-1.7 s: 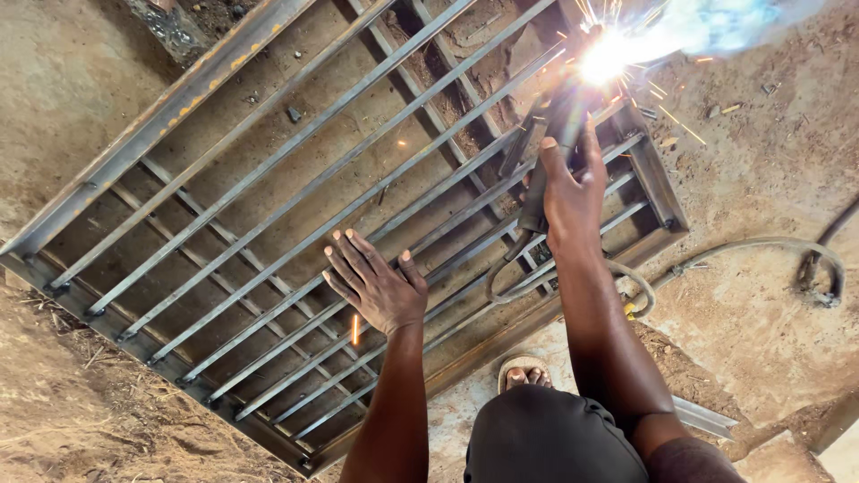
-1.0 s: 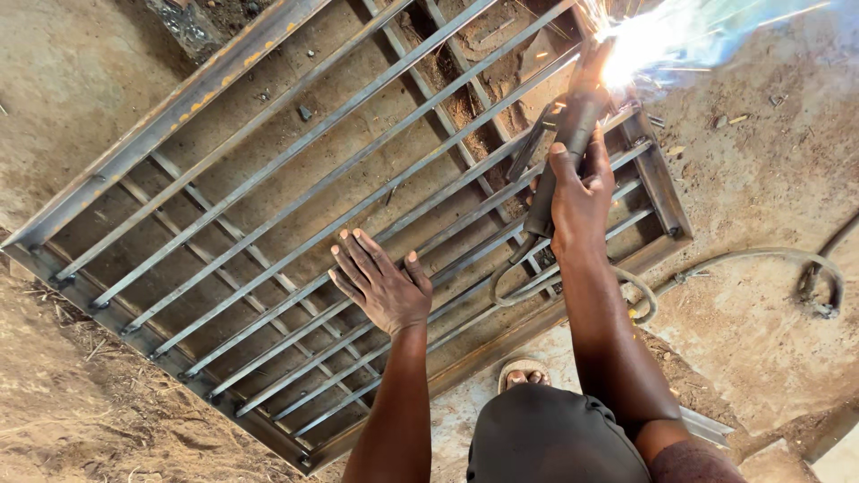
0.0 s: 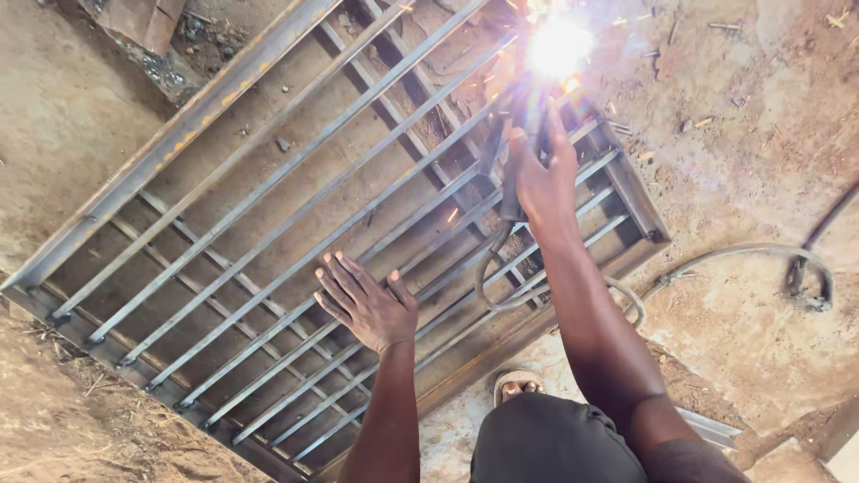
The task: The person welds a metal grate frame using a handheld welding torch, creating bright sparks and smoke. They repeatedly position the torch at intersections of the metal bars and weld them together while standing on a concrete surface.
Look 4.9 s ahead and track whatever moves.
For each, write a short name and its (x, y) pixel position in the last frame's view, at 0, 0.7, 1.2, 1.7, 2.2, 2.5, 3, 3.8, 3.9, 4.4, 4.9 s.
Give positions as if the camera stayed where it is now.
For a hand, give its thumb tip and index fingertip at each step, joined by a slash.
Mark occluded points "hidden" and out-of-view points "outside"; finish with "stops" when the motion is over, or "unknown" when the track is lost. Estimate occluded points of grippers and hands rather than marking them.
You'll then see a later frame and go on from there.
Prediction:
welding torch (black electrode holder): (526, 127) (538, 119) (536, 141) (546, 122) (599, 141) (696, 248) (770, 205) (721, 169) (723, 166) (733, 146) (743, 159)
left hand: (391, 265)/(337, 252) (394, 264)/(341, 249) (393, 265)/(340, 247) (391, 263)/(337, 248) (391, 261)/(341, 246) (385, 254)/(333, 243) (400, 253)/(347, 243) (402, 260)/(352, 251) (403, 260)/(352, 251) (403, 257)/(353, 250) (405, 252)/(356, 240)
right hand: (517, 132)/(535, 90) (528, 134)/(556, 106) (528, 141)/(547, 100) (539, 148)/(566, 110) (603, 179)/(607, 133) (717, 293)/(690, 238) (754, 210)/(758, 201) (708, 206)/(743, 199) (710, 203)/(745, 196) (725, 188)/(753, 177) (753, 152)/(740, 150)

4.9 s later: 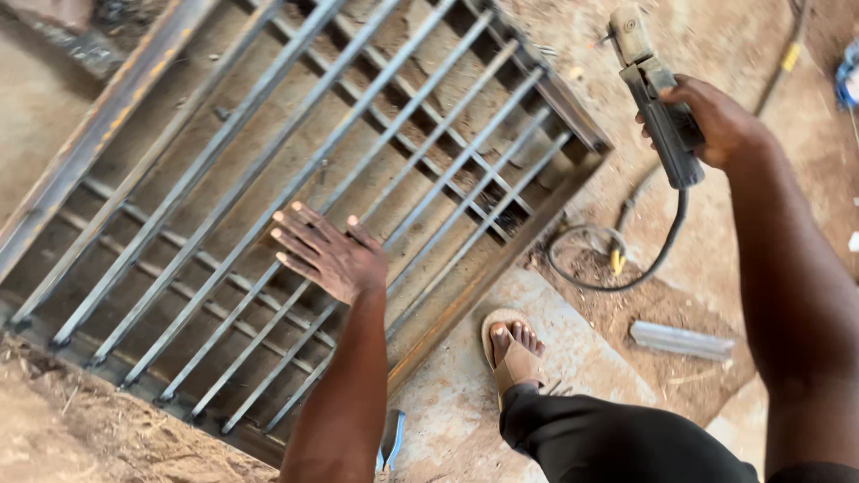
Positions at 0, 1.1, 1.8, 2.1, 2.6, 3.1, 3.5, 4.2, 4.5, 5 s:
welding torch (black electrode holder): (655, 101) outside outside outside outside outside outside outside outside outside
left hand: (347, 214)/(293, 206) (358, 224)/(304, 210) (364, 223)/(307, 207) (364, 222)/(309, 208) (362, 223)/(310, 209) (363, 219)/(310, 206) (367, 222)/(314, 205) stops
right hand: (661, 90)/(653, 95) outside outside (517, 4)/outside (515, 14)/outside outside outside outside outside outside

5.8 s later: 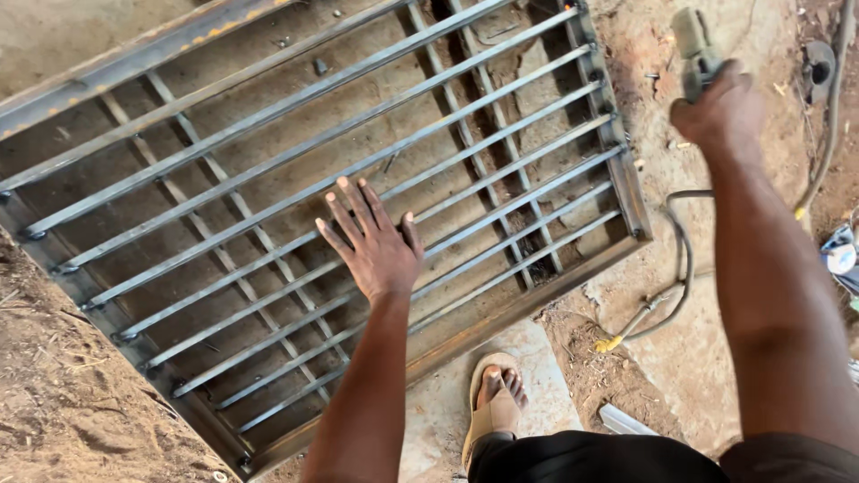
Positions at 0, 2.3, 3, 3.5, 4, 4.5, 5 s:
welding torch (black electrode holder): (698, 60) (834, 482) (728, 425) (701, 446) (576, 458) (565, 380) (628, 284)
long thin welding rod: hidden hidden (394, 292) (377, 344) (384, 357) (339, 324) (453, 181)
left hand: (407, 213)/(359, 182) (545, 270)/(541, 258) (355, 334)/(354, 324) (348, 350)/(344, 346) (348, 374)/(344, 366) (313, 338)/(312, 336) (294, 287)/(276, 260)
right hand: (687, 109)/(727, 83) (655, 356)/(645, 340) (730, 414)/(728, 433) (721, 460)/(705, 415) (597, 462)/(550, 383) (543, 376)/(564, 328) (644, 282)/(642, 236)

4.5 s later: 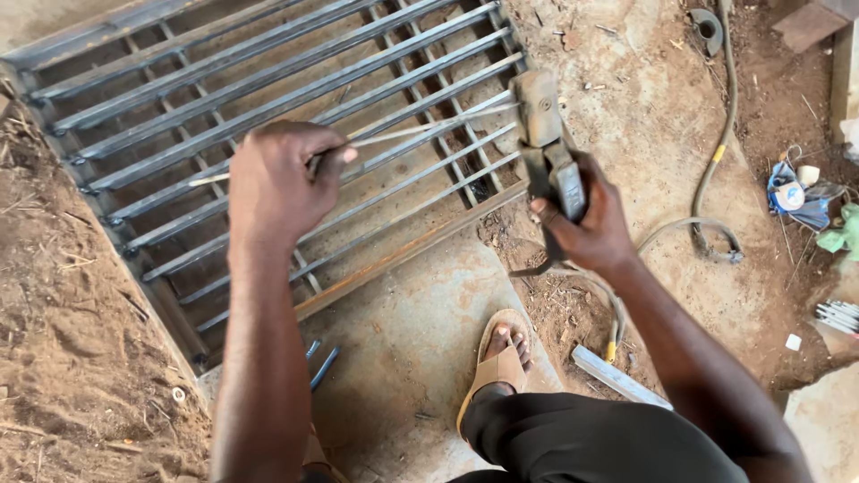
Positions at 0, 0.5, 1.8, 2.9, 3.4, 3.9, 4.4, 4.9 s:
welding torch (black electrode holder): (550, 154) (601, 79) (547, 30) (553, 29) (556, 22) (565, 63) (537, 64) (535, 66)
long thin welding rod: (360, 142) (455, 42) outside outside outside outside outside outside
left hand: (338, 149)/(337, 151) (324, 93)/(312, 62) (299, 44)/(253, 12) (298, 48)/(252, 12) (297, 42)/(248, 5) stops
right hand: (537, 207)/(554, 164) (618, 100)/(618, 77) (512, 99)/(561, 61) (512, 97)/(557, 63) (512, 87)/(555, 52) (520, 114)/(574, 82) (501, 126)/(552, 82) (501, 126)/(548, 95)

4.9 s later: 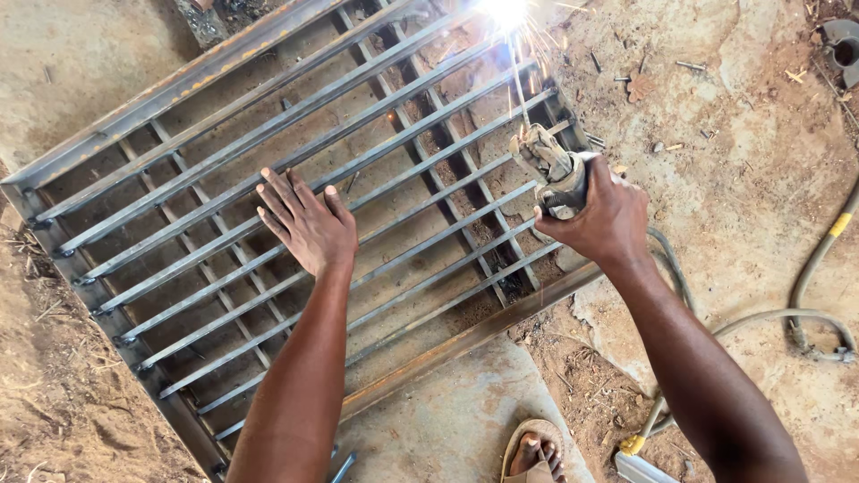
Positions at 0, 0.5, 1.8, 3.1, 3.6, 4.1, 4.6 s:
welding torch (black electrode holder): (554, 174) (570, 168) (582, 214) (567, 204) (575, 200) (580, 189) (583, 184)
long thin welding rod: (518, 78) (530, 78) (533, 100) (532, 112) (538, 113) (539, 106) (548, 107)
right hand: (539, 220)/(585, 176) (546, 210)/(594, 168) (560, 258)/(611, 199) (554, 242)/(596, 197) (558, 238)/(599, 198) (562, 234)/(604, 195) (567, 231)/(608, 188)

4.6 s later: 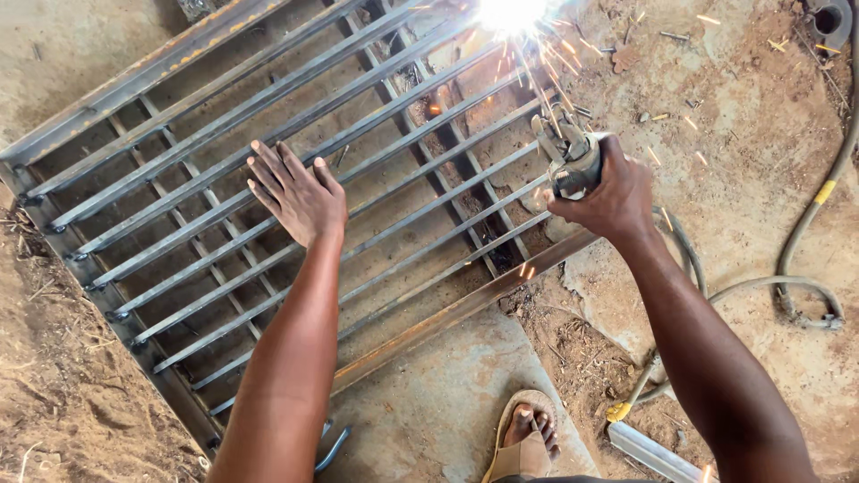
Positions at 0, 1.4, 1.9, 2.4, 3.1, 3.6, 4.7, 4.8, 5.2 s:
welding torch (black electrode holder): (569, 154) (585, 179) (581, 180) (591, 181) (598, 195) (590, 205) (606, 188) (612, 184) (615, 185)
long thin welding rod: (533, 75) (540, 90) (537, 94) (544, 97) (556, 105) (554, 114) (562, 106) (567, 103) (572, 104)
right hand: (553, 203)/(593, 157) (571, 223)/(609, 178) (568, 220)/(607, 175) (572, 225)/(615, 169) (585, 235)/(623, 191) (580, 243)/(616, 194) (585, 233)/(626, 191) stops

